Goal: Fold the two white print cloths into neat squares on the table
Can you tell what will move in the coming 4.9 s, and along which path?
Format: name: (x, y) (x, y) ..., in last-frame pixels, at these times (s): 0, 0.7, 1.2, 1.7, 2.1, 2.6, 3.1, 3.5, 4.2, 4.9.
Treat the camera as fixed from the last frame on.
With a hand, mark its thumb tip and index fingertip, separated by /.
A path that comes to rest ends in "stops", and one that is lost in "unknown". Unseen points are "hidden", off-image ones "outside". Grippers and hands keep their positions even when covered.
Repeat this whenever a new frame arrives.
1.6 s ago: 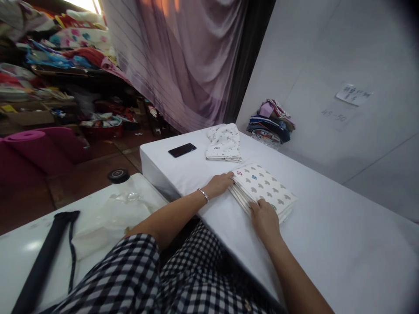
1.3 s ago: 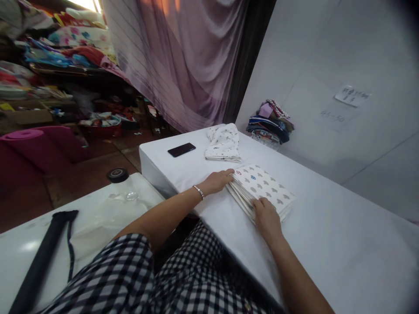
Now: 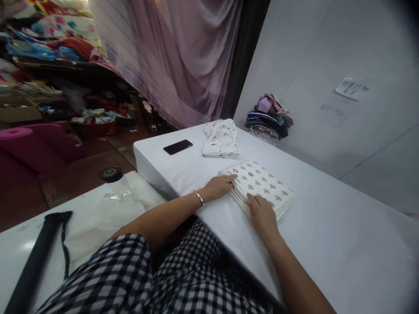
left hand: (230, 187)/(231, 190) (230, 188)/(232, 191) (233, 191)/(239, 190) (233, 191)/(239, 189) (232, 192)/(237, 194) (232, 193)/(236, 194) (231, 193)/(235, 195) (229, 188)/(234, 187) (225, 184)/(229, 184) (234, 179)/(235, 173)
right hand: (254, 203)/(249, 192) (250, 204)/(247, 194) (255, 198)/(248, 192) (251, 189)/(248, 184) (253, 183)/(255, 175) (245, 178)/(246, 169) (248, 206)/(246, 193) (249, 207)/(245, 200) (247, 210)/(243, 206) (262, 192)/(266, 184)

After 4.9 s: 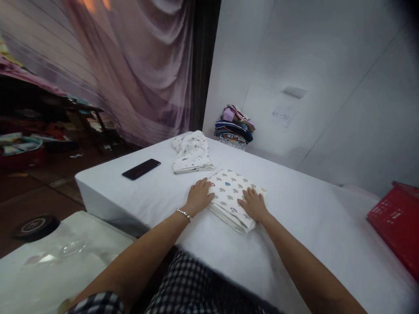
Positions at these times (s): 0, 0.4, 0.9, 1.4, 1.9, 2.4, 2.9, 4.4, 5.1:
folded white mushroom-print cloth: (234, 194) (233, 196) (231, 197) (238, 200) (247, 213) (245, 213) (249, 214) (250, 169) (236, 199)
left hand: (212, 193)/(212, 187) (212, 190)/(207, 181) (214, 185)/(207, 186) (219, 195)/(213, 196) (217, 189)/(214, 191) (218, 190)/(219, 181) (221, 186)/(216, 184) (232, 155)/(226, 135) (209, 214)/(223, 211)
right hand: (240, 199)/(243, 190) (259, 196)/(264, 190) (257, 198)/(257, 205) (261, 192)/(268, 185) (260, 198)/(263, 187) (252, 204)/(253, 193) unknown

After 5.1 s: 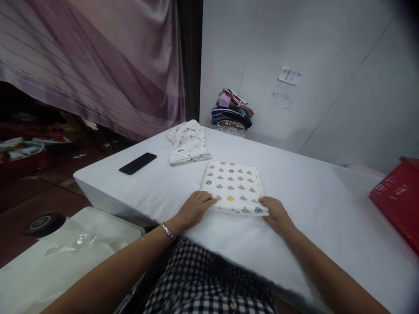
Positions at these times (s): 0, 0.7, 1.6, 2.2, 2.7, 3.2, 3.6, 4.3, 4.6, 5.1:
left hand: (205, 203)/(220, 199) (225, 198)/(221, 185) (229, 172)/(223, 163) (227, 173)/(221, 165) (227, 171)/(221, 164) (260, 186)/(254, 189) (258, 189)/(254, 190) (258, 186)/(255, 188) (261, 187)/(256, 191) (255, 185)/(253, 188)
right hand: (265, 212)/(262, 204) (242, 209)/(246, 193) (239, 177)/(248, 170) (237, 173)/(245, 166) (273, 179)/(269, 179) (264, 193)/(263, 194) (264, 192)/(263, 194) (263, 192)/(261, 193) (264, 192)/(257, 190) (259, 191)/(258, 194)

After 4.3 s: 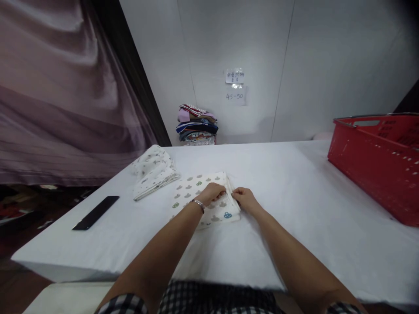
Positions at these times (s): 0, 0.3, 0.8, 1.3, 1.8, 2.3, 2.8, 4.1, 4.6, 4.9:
right hand: (232, 195)/(231, 196) (231, 195)/(226, 195) (228, 195)/(229, 198) (230, 197)/(229, 197) (230, 195)/(226, 195) (229, 200)/(228, 200) (230, 196)/(226, 197) (228, 195)/(223, 194) (232, 193)/(235, 196) (231, 197)/(233, 199)

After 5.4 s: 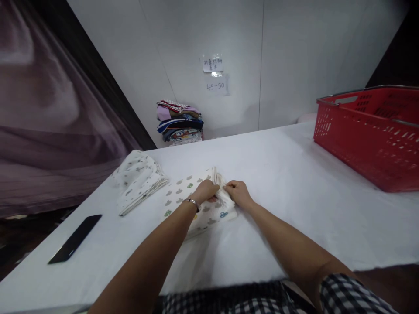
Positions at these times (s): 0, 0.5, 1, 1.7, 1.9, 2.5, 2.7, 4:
right hand: (224, 187)/(225, 191) (225, 186)/(225, 190) (224, 190)/(224, 191) (226, 191)/(227, 189) (224, 190)/(224, 190) (219, 193)/(220, 189) (223, 194)/(222, 187) (223, 196)/(221, 187)

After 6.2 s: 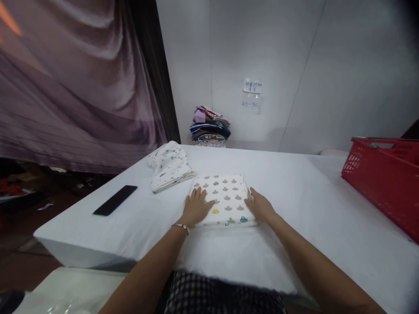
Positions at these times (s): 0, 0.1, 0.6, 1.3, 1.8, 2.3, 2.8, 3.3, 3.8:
left hand: (213, 200)/(206, 190) (213, 200)/(205, 191) (212, 201)/(205, 191) (217, 185)/(210, 178) (217, 184)/(210, 178) unknown
right hand: (247, 198)/(249, 187) (243, 194)/(245, 183) (229, 188)/(236, 179) (225, 186)/(232, 178) (221, 186)/(227, 177) (221, 186)/(226, 177) (226, 202)/(231, 190) (239, 224)/(234, 209) (239, 225)/(234, 210)

